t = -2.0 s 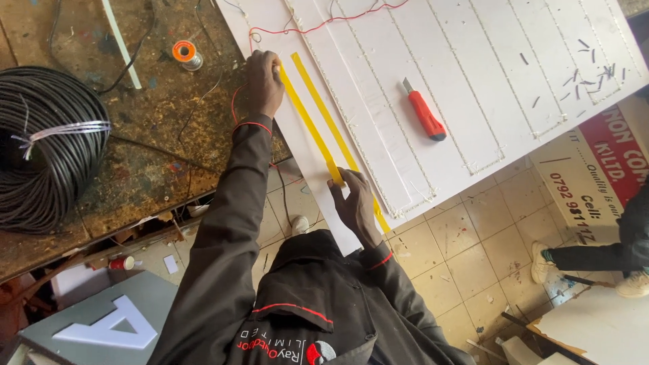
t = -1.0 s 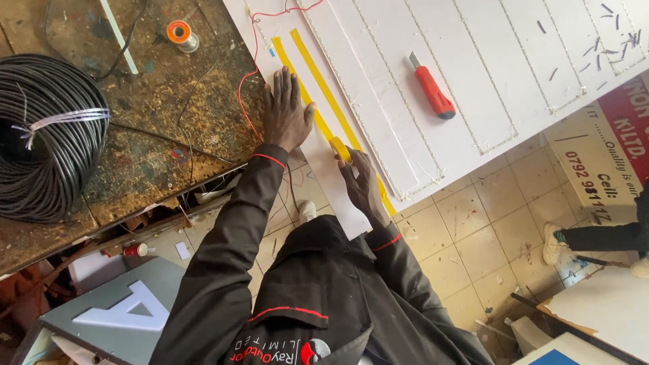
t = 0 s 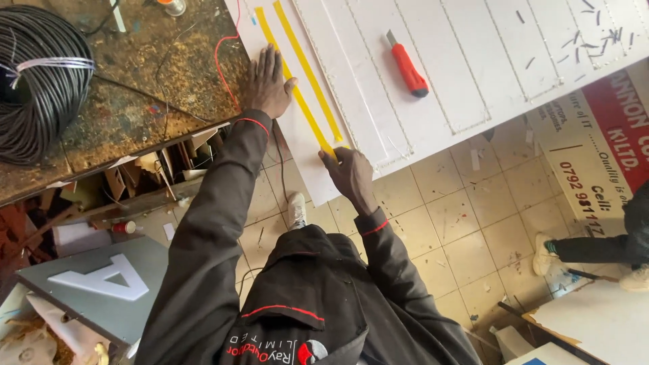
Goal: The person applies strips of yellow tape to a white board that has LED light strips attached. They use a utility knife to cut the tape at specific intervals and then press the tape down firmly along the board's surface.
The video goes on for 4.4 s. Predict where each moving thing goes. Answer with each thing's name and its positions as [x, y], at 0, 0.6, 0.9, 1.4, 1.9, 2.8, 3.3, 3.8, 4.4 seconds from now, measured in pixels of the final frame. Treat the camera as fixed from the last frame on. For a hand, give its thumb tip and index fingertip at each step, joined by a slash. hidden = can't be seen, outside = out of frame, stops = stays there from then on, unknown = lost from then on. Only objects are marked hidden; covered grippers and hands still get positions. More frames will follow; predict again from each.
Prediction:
roll of yellow tape: [331, 152] [326, 157] [334, 185] [342, 205] [344, 212] [352, 209] [348, 201] [346, 201] [351, 197]
left hand: [296, 77]/[278, 49] [295, 77]/[277, 50] [296, 77]/[278, 50] [294, 74]/[277, 48] [295, 74]/[278, 47] [294, 75]/[279, 50] [336, 151]/[319, 116] [341, 199]/[335, 170] [346, 200]/[333, 194]
right hand: [321, 152]/[337, 170] [323, 166]/[328, 157] [331, 181]/[348, 180] [341, 214]/[350, 209] [344, 214]/[354, 207] [352, 211]/[355, 207] [348, 205]/[349, 194] [341, 205]/[344, 190] [422, 132]/[417, 122]

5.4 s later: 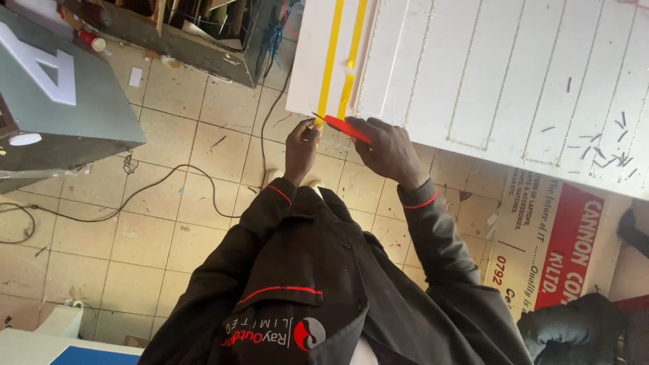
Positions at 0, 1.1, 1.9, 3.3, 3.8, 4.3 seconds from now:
roll of yellow tape: [316, 128] [319, 149] [335, 129] outside [322, 42] [315, 28]
red utility knife: [345, 128] [368, 115] [435, 75] stops
left hand: [320, 127]/[319, 122] [319, 141]/[322, 137] [339, 101]/[332, 104] outside outside outside
right hand: [357, 139]/[344, 123] [382, 125]/[368, 102] [329, 155]/[349, 117] outside [324, 38]/[336, 43] [311, 28]/[324, 18]

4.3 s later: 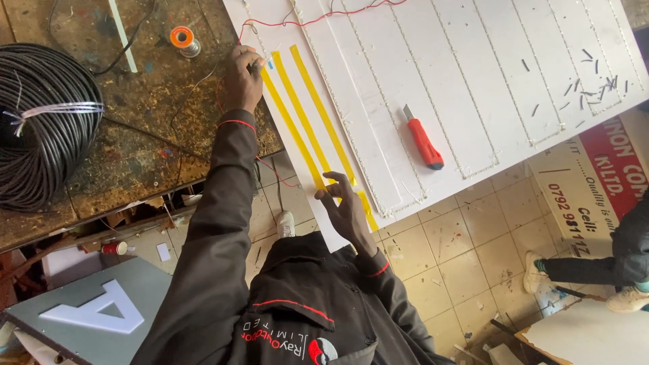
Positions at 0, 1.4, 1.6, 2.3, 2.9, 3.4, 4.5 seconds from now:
roll of yellow tape: [322, 190] [315, 178] [316, 187] [336, 216] [350, 248] [356, 261] [354, 259]
left hand: [260, 61]/[262, 62] [276, 78]/[264, 55] [279, 79]/[262, 54] [308, 135]/[288, 104] [309, 142]/[292, 114] [313, 146]/[293, 113] [354, 243]/[354, 241]
right hand: [320, 192]/[324, 178] [316, 183]/[321, 170] [311, 190]/[321, 175] [334, 217]/[340, 199] [349, 246]/[355, 229] [355, 261]/[360, 248] [354, 269]/[357, 245]

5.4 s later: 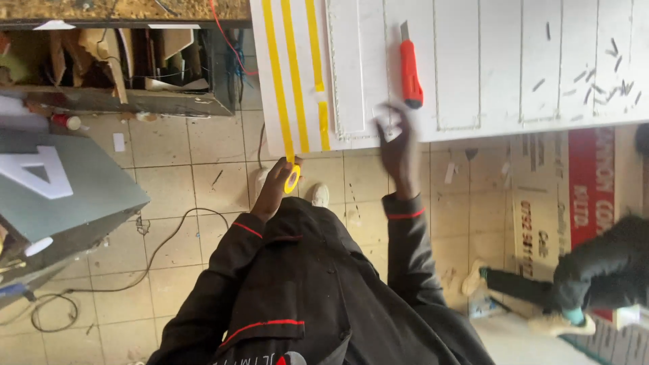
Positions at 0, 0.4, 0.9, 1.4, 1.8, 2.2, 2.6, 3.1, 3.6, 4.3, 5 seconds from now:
roll of yellow tape: [292, 178] [296, 185] [297, 188] [300, 189] [304, 188] [298, 197] [260, 157] outside hidden hidden hidden
red utility knife: [410, 70] [395, 76] [317, 155] [310, 154] [301, 152] [328, 128] [331, 134] [376, 87] [339, 76] [320, 85] [317, 90]
left hand: [291, 162]/[299, 163] [287, 164]/[295, 163] [293, 164]/[298, 165] [294, 165]/[300, 163] [295, 165]/[302, 163] [290, 179]/[292, 172] [252, 135]/[252, 125] outside unknown
right hand: [376, 115]/[384, 99] [414, 89]/[406, 74] [324, 163]/[316, 152] [316, 160]/[310, 153] [305, 158]/[300, 151] [350, 142]/[332, 125] [349, 138]/[329, 130] [377, 92]/[369, 90] [340, 88]/[340, 80] [333, 90]/[323, 80] [331, 94]/[319, 87]

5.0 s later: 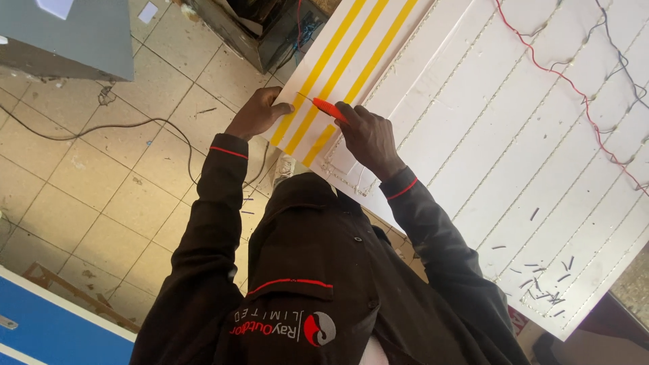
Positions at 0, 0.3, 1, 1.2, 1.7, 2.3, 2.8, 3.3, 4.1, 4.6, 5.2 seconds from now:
red utility knife: [331, 109] [344, 120] [384, 102] [381, 74] [366, 51] [365, 51] [364, 48] [372, 58] [415, 2] outside [426, 21]
left hand: [294, 108]/[296, 111] [294, 107]/[294, 108] [313, 47]/[315, 15] [321, 51]/[344, 7] [322, 55]/outside [321, 54]/[340, 10] [321, 53]/[340, 13] [320, 54]/[340, 15] outside [356, 2]/outside [358, 0]/outside
right hand: [338, 122]/[332, 109] [352, 129]/[347, 119] [384, 114]/[387, 100] [385, 86]/[386, 71] [372, 62]/[372, 50] [372, 60]/[372, 52] [370, 61]/[370, 51] [382, 66]/[380, 61] [420, 15]/[422, 6] [403, 3]/outside [433, 31]/[431, 28]

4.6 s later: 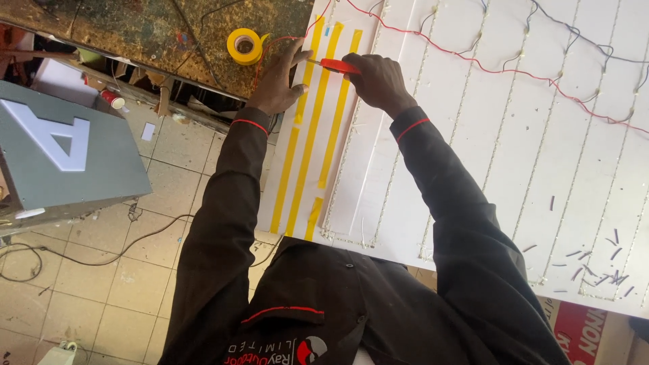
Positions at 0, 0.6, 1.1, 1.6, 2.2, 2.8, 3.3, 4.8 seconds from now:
red utility knife: [340, 67] [370, 79] [421, 106] [416, 116] [424, 126] stops
short piece of yellow tape: hidden [303, 101] [301, 104] [300, 98] [309, 58] [325, 154] [358, 195] [306, 139]
left hand: [305, 87]/[302, 39] [306, 86]/[306, 46] [297, 104]/[307, 82] [303, 102]/[303, 105] [308, 67]/[300, 69] [323, 153]/[324, 157] [359, 206]/[360, 204] [305, 117]/[309, 121]
right hand: [345, 73]/[343, 64] [380, 85]/[377, 82] [414, 121]/[431, 104] [398, 143]/[420, 123] [373, 156]/[382, 137] [327, 160]/[313, 147] [358, 206]/[348, 197] [307, 139]/[298, 134]

